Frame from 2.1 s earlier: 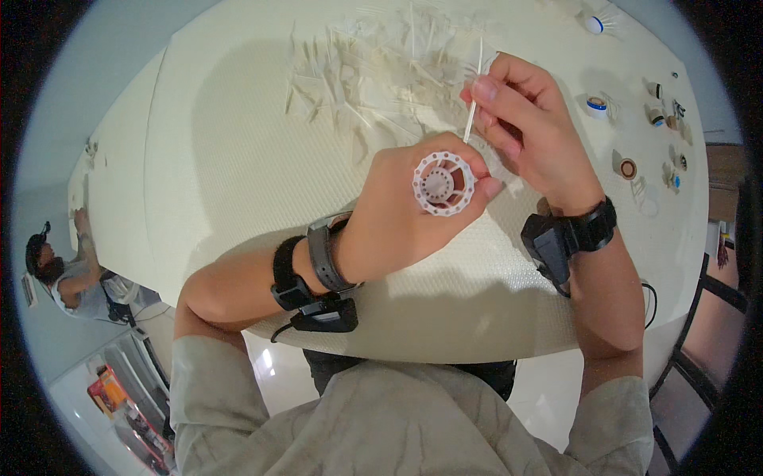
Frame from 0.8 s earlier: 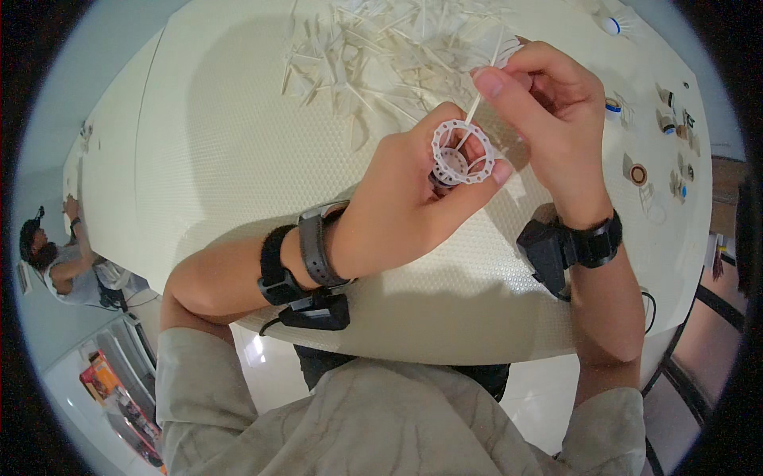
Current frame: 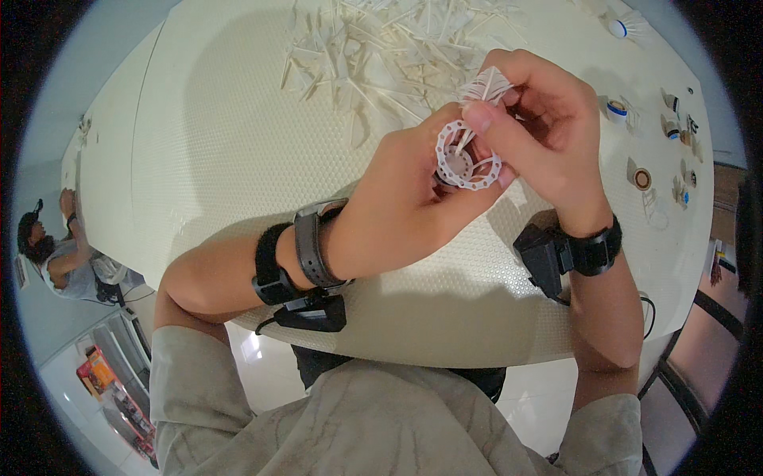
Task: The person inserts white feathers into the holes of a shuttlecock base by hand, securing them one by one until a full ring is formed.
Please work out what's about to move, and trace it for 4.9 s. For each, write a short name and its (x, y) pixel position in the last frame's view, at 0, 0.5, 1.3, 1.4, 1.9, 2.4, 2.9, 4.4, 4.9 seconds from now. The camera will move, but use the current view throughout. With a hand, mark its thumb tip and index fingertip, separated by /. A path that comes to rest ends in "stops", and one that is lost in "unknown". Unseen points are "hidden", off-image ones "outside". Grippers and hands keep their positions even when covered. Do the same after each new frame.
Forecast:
white plastic shuttlecock base with blue band: (464, 158) (468, 160) (465, 160) (465, 159) (465, 156) (469, 178) (458, 153) (439, 128) (459, 149)
white feather: (480, 104) (486, 108) (479, 113) (481, 109) (478, 114) (485, 145) (458, 126) (438, 92) (466, 118)
white feather: hidden hidden hidden hidden hidden hidden (504, 43) (494, 94) (510, 85)
left hand: (492, 184)/(497, 146) (495, 188)/(504, 136) (491, 191)/(500, 152) (492, 191)/(502, 155) (502, 178)/(487, 162) (498, 200)/(476, 193) (491, 173)/(475, 171) (481, 143)/(466, 150) (493, 170)/(489, 156)
right hand: (471, 119)/(472, 98) (486, 114)/(492, 97) (478, 119)/(495, 121) (485, 110)/(499, 112) (489, 108)/(506, 115) (503, 78)/(518, 72) (520, 54)/(516, 46) (495, 81)/(502, 92) (515, 62)/(512, 75)

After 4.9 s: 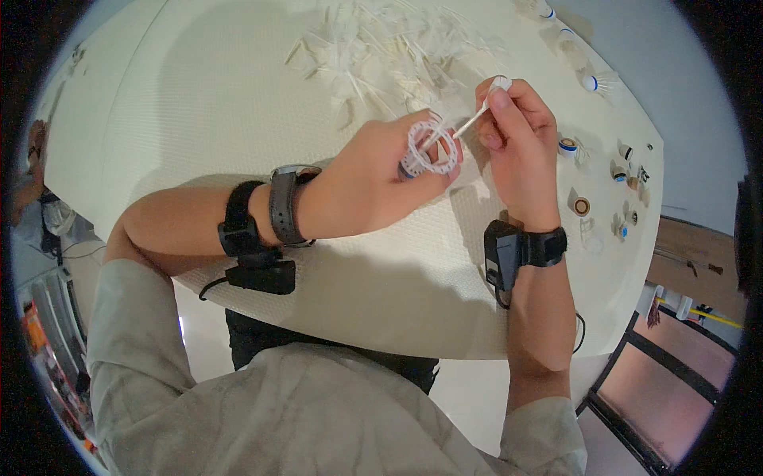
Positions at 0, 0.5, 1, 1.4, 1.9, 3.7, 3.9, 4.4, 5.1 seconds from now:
white plastic shuttlecock base with blue band: (427, 151) (409, 121) (411, 125) (412, 125) (407, 125) (436, 180) (437, 177) (426, 144) (434, 169)
white feather: (439, 127) (415, 89) (416, 93) (416, 93) (414, 93) (463, 151) (464, 150) (435, 114) (455, 137)
white feather: (483, 108) (477, 100) (475, 107) (476, 108) (474, 109) (485, 109) (481, 110) (473, 125) (485, 156)
left hand: (452, 174)/(451, 162) (445, 137)/(439, 147) (445, 144)/(432, 155) (443, 142)/(432, 157) (443, 141)/(433, 155) (443, 203)/(444, 194) (446, 202)/(444, 193) (447, 169)/(447, 164) (454, 202)/(438, 198)
right hand: (492, 91)/(487, 101) (477, 99)/(472, 88) (483, 96)/(477, 103) (484, 101)/(478, 103) (483, 104)/(472, 106) (499, 96)/(481, 103) (495, 97)/(480, 105) (483, 111)/(472, 110) (453, 146)/(454, 130)

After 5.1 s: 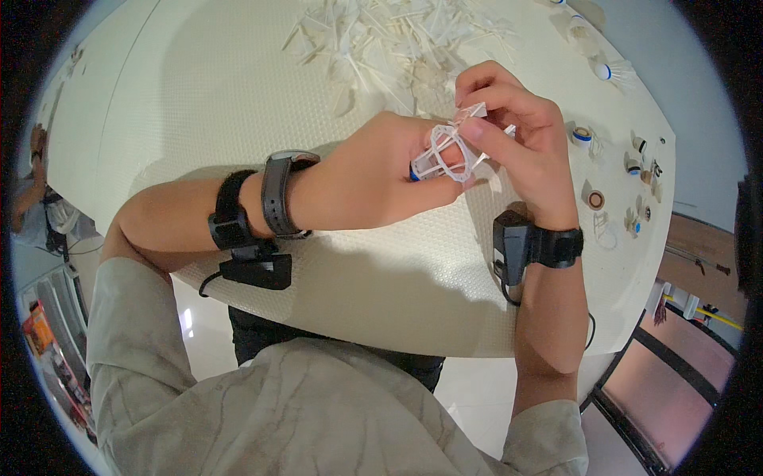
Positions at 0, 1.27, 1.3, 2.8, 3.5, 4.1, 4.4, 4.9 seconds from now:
white plastic shuttlecock base with blue band: (441, 157) (437, 159) (436, 160) (440, 174) (442, 171) (440, 166) (436, 150) (440, 171)
white feather: (464, 123) (464, 126) (463, 127) (471, 148) (474, 144) (473, 140) (456, 120) (475, 142)
white feather: (496, 143) (497, 137) (497, 140) (488, 156) hidden hidden (485, 127) (494, 105)
left hand: (462, 192)/(445, 187) (453, 189)/(442, 175) (453, 190)/(443, 174) (450, 193)/(441, 162) (449, 188)/(445, 156) (449, 186)/(442, 156) (458, 177)/(438, 173) (453, 203)/(451, 191)
right hand: (462, 132)/(462, 115) (455, 142)/(455, 119) (453, 146)/(454, 121) (456, 163)/(454, 148) (456, 154)/(456, 147) (454, 152)/(452, 142) (480, 132)/(478, 124) (509, 91)/(505, 100)

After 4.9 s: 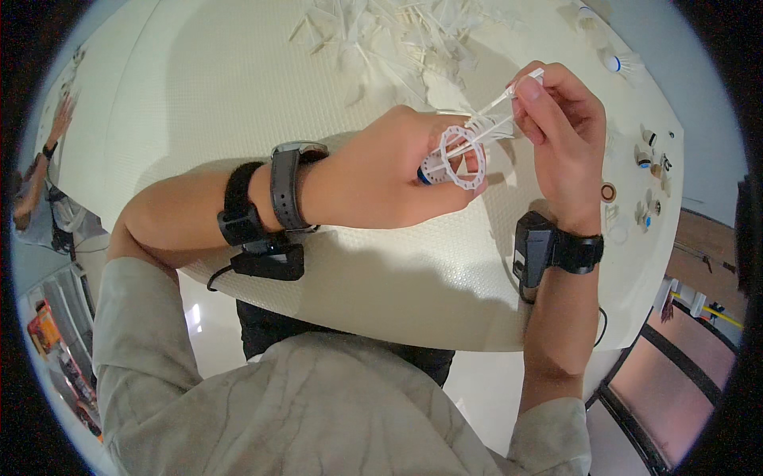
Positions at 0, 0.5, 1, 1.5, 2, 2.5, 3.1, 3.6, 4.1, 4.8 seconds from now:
white plastic shuttlecock base with blue band: (452, 162) (452, 168) (457, 169) (457, 166) (454, 173) (451, 171) (448, 175) (448, 171) (448, 198) (450, 211)
white feather: (486, 132) (488, 140) (493, 139) (494, 140) (494, 148) (491, 148) (486, 149) (479, 150) (488, 180) (493, 200)
white feather: (505, 95) (509, 104) (513, 108) (506, 117) (498, 134) (491, 136) (484, 140) (478, 139) (485, 173) (490, 192)
left hand: (465, 195)/(463, 182) (470, 198)/(471, 183) (466, 203)/(473, 186) (472, 200)/(480, 180) (469, 206)/(478, 184) (466, 209)/(474, 184) (467, 212)/(484, 173) (472, 199)/(475, 172) (467, 220)/(460, 204) (471, 232)/(462, 211)
right hand: (521, 81)/(516, 90) (526, 85)/(521, 97) (529, 96)/(524, 95) (532, 99)/(521, 106) (534, 111)/(521, 117) (526, 113)/(519, 127) (520, 121)/(511, 129) (506, 119)/(504, 131) (531, 70)/(519, 65) (494, 80)/(483, 56)

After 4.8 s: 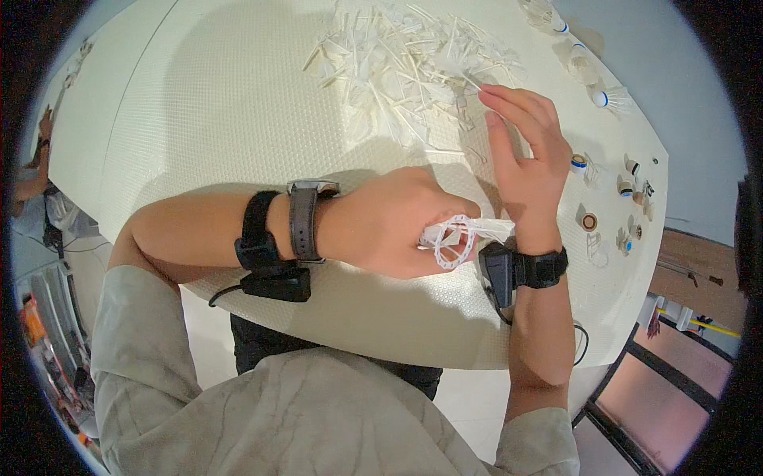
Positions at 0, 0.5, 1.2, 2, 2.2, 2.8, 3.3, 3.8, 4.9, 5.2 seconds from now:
white plastic shuttlecock base with blue band: (446, 240) (407, 118) (417, 129) (428, 150) (428, 150) (445, 196) (446, 195) (447, 196) (448, 207) (448, 208)
white feather: (485, 231) (420, 85) (434, 96) (451, 121) (450, 120) (483, 177) (484, 176) (486, 175) (490, 188) (487, 186)
white feather: (483, 224) (412, 82) (424, 93) (441, 117) (440, 116) (480, 169) (480, 168) (482, 167) (487, 179) (484, 178)
white feather: (463, 75) (487, 102) (502, 96) (499, 129) (498, 127) (507, 128) (503, 135) (504, 142) (493, 162) (487, 167)
left hand: (465, 260)/(457, 241) (451, 118)/(452, 125) (462, 134)/(460, 130) (461, 164)/(454, 168) (462, 166)/(453, 169) (465, 226)/(449, 211) (462, 225)/(455, 210) (460, 227)/(460, 213) (466, 243)/(474, 222) (464, 246)/(473, 223)
right hand: (491, 120)/(483, 97) (504, 120)/(508, 101) (494, 124)/(490, 114) (506, 117)/(504, 123) (510, 118)/(506, 125) (527, 117)/(526, 119) (524, 126)/(524, 123) (519, 137)/(521, 128) (505, 156)/(511, 157) (507, 158)/(506, 162)

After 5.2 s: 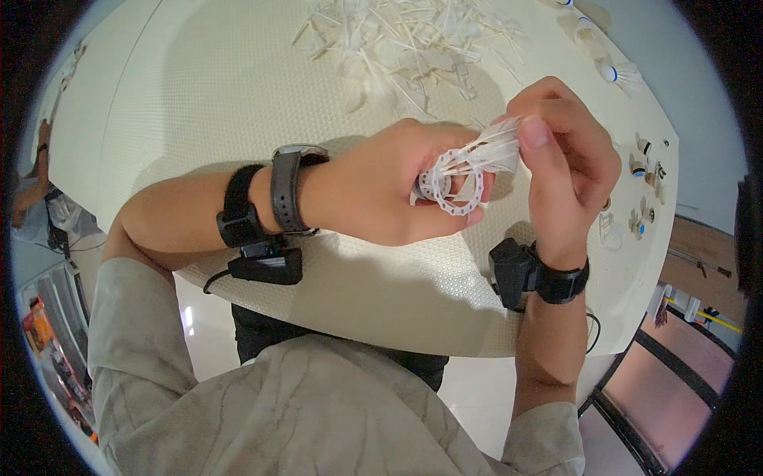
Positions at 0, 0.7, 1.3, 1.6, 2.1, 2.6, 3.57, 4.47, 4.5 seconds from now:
white plastic shuttlecock base with blue band: (449, 183) (448, 187) (447, 189) (448, 182) (459, 203) (480, 180) (477, 197) (468, 273) (468, 274)
white feather: (492, 158) (490, 166) (505, 177) (505, 171) (510, 188) (547, 181) (536, 185) (524, 291) (525, 291)
white feather: (489, 150) (486, 158) (503, 169) (502, 163) (509, 183) (546, 176) (535, 180) (526, 285) (527, 286)
white feather: (491, 136) (488, 148) (499, 162) (499, 157) (501, 177) (532, 168) (520, 171) (524, 278) (525, 279)
left hand: (468, 225)/(478, 199) (465, 228)/(477, 201) (451, 207)/(472, 157) (468, 200)/(486, 134) (465, 202)/(478, 143) (473, 197)/(467, 159) (470, 215)/(474, 172) (459, 283)/(444, 251) (458, 282)/(442, 250)
right hand: (513, 126)/(512, 131) (510, 142)/(506, 150) (479, 176)/(475, 157) (479, 173)/(475, 153) (480, 189)/(466, 165) (486, 173)/(488, 149) (483, 191)/(488, 162) (424, 140)/(398, 110) (423, 140)/(397, 109)

